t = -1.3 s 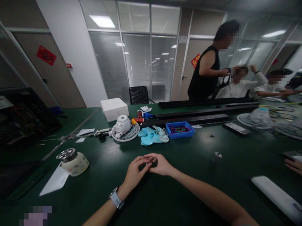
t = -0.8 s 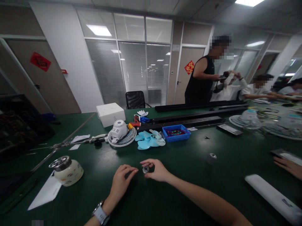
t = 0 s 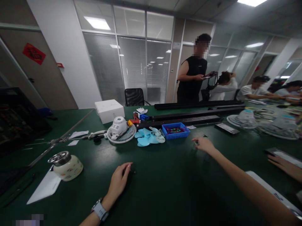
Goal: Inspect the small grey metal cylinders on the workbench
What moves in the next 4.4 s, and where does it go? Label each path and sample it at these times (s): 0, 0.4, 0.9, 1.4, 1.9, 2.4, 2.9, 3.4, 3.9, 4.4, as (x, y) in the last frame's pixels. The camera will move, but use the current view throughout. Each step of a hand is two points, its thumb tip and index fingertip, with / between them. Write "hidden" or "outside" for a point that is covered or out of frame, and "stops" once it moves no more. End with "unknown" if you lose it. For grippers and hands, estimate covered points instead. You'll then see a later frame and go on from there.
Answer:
small grey metal cylinder: (210, 155) (210, 155) (210, 155) hidden hidden hidden (210, 154) (162, 165) (155, 166) (154, 165)
left hand: (130, 167)/(132, 164) (126, 165)/(129, 164) (127, 165)/(130, 166) (128, 166)/(130, 166) (128, 165)/(130, 167) (128, 166)/(130, 167) (129, 167)/(131, 167) (144, 173)/(144, 165) (153, 163)/(152, 163) (140, 175)/(139, 173)
right hand: (197, 146)/(191, 141) (160, 160)/(157, 153) (141, 172)/(140, 169) (196, 141)/(195, 141) (199, 141)/(199, 141) (199, 141)/(199, 142) (204, 157)/(205, 150) (154, 173)/(155, 162) (148, 175)/(148, 164) (147, 175)/(148, 164)

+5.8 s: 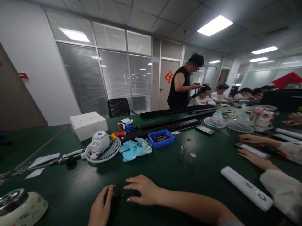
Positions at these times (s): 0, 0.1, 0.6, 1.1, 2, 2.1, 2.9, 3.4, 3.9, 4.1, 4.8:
small grey metal cylinder: (183, 150) (183, 150) (183, 150) (183, 150) (182, 148) (182, 147) (133, 184) (136, 184) (134, 184) (134, 184) (180, 148)
left hand: (113, 189)/(115, 187) (113, 189)/(115, 187) (114, 189)/(115, 188) (115, 188)/(115, 187) (116, 189)/(117, 188) (116, 189)/(116, 188) (129, 188)/(129, 183) (133, 182)/(133, 180) (121, 198)/(121, 191) (121, 199)/(120, 189) (120, 196)/(119, 184)
right hand: (129, 205)/(123, 189) (123, 205)/(117, 196) (147, 181)/(142, 179) (194, 154)/(191, 152) (182, 152)/(180, 146) (182, 152)/(181, 147) (129, 196)/(128, 181) (131, 196)/(130, 182) (129, 196)/(129, 181) (128, 196)/(129, 182) (179, 151)/(179, 148)

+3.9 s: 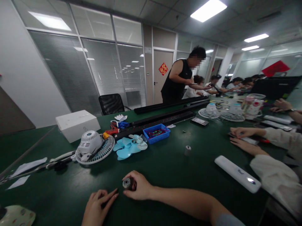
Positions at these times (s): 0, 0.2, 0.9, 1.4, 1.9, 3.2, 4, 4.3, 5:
small grey metal cylinder: (128, 183) (128, 183) (175, 142) stops
left hand: (117, 198)/(116, 190) (116, 199)/(115, 188) (115, 196)/(114, 184) (106, 192)/(108, 186) (99, 191)/(102, 188) (102, 191)/(104, 189) stops
right hand: (124, 196)/(124, 181) (123, 196)/(124, 181) (174, 145)/(174, 142) (125, 195)/(120, 179) (114, 205)/(111, 192) (170, 138)/(168, 137) (177, 136)/(176, 135) (178, 139)/(176, 139) (177, 138)/(175, 138)

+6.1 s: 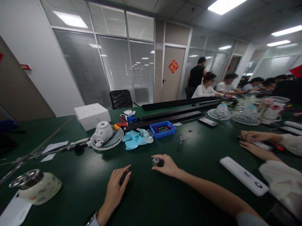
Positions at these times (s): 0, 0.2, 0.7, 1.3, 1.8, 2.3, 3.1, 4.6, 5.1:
small grey metal cylinder: (182, 140) (182, 140) (182, 140) (182, 140) (182, 140) (182, 140) (182, 140) (167, 148) (136, 168)
small grey metal cylinder: (158, 162) (141, 172) (141, 172) (146, 168) (194, 148) (188, 149) stops
left hand: (130, 176)/(130, 167) (132, 177)/(131, 165) (135, 170)/(135, 169) (127, 181)/(126, 171) (122, 177)/(123, 171) (113, 174)/(117, 173) (116, 174)/(118, 173) (119, 174)/(121, 172) (136, 168)/(137, 166)
right hand: (154, 170)/(152, 158) (136, 183)/(133, 167) (134, 185)/(133, 169) (142, 177)/(141, 164) (189, 149)/(193, 142) (131, 182)/(129, 171) (195, 144)/(194, 143) (165, 151)/(161, 145) (136, 175)/(132, 163)

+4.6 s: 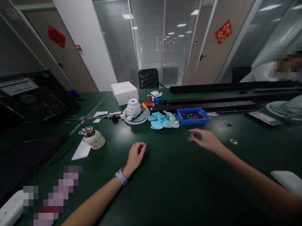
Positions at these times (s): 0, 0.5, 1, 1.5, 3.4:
small grey metal cylinder: (195, 136) (160, 146) (160, 148) (161, 147) hidden
left hand: (145, 146)/(146, 145) (160, 146)/(161, 145) (153, 149)/(153, 142) (160, 146)/(161, 145) (72, 185)/(52, 189)
right hand: (192, 139)/(188, 131) (159, 151)/(156, 140) (158, 152)/(157, 142) (158, 152)/(157, 141) (179, 146)/(178, 138)

